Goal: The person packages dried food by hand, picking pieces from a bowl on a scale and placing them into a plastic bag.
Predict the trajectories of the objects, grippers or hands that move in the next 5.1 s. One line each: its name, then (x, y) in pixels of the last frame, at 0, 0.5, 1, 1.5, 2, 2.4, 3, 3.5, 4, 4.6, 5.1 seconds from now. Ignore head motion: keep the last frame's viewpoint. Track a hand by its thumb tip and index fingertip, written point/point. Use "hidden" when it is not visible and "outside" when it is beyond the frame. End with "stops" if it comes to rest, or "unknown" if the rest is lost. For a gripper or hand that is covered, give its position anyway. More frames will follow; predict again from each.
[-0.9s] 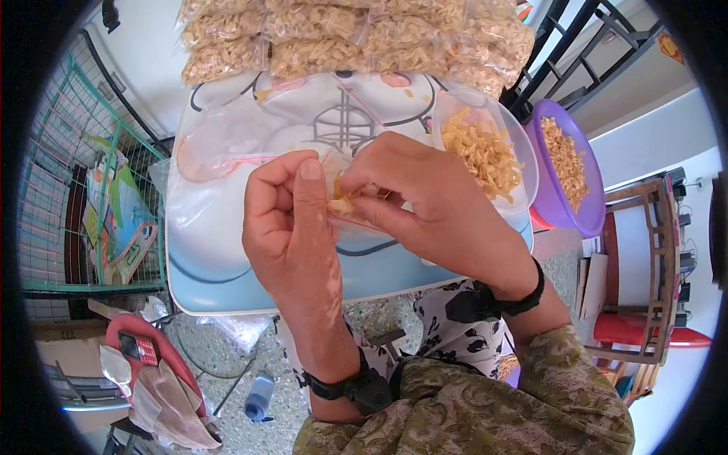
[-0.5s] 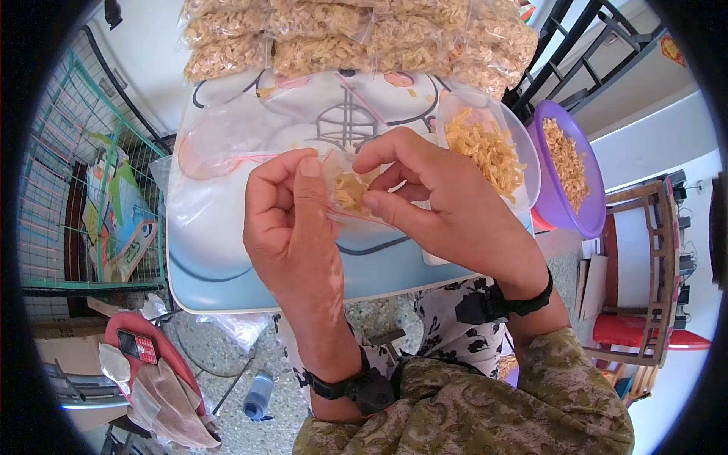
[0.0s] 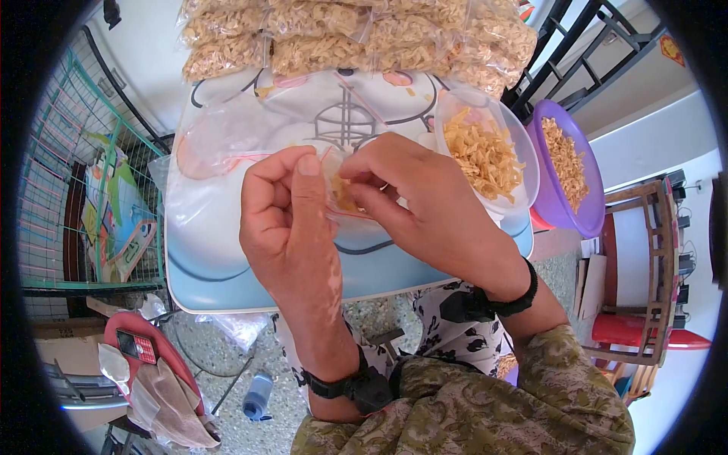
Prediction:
small clear zip bag with red seal: (344, 191) (347, 193) (335, 195) (339, 200) (367, 194) (381, 188) stops
bunch of dried yellow food strips: hidden hidden hidden hidden hidden (481, 151) (498, 136) (489, 147) (488, 143) (503, 140) (518, 123)
left hand: (307, 156)/(308, 157) (296, 161)/(298, 159) (296, 162)/(295, 157) (286, 165)/(282, 157) (307, 159)/(304, 149) (327, 153)/(323, 143) stops
right hand: (367, 188)/(361, 176) (385, 200)/(375, 178) (376, 231)/(342, 203) (386, 230)/(355, 208) (513, 174)/(513, 152) (493, 180)/(487, 151) (520, 143)/(517, 126) (508, 163)/(507, 115) (487, 151)/(493, 126) (507, 141)/(510, 136) (536, 113)/(527, 107)

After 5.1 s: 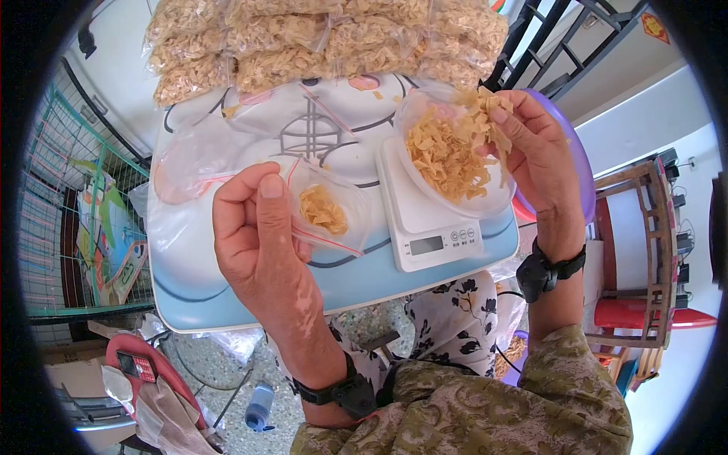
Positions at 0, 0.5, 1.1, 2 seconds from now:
small clear zip bag with red seal: (325, 209) (326, 209) (311, 218) (289, 231)
right hand: (503, 106)/(493, 100) (502, 111)/(493, 98) (507, 109)/(495, 97) (306, 219)/(299, 211)

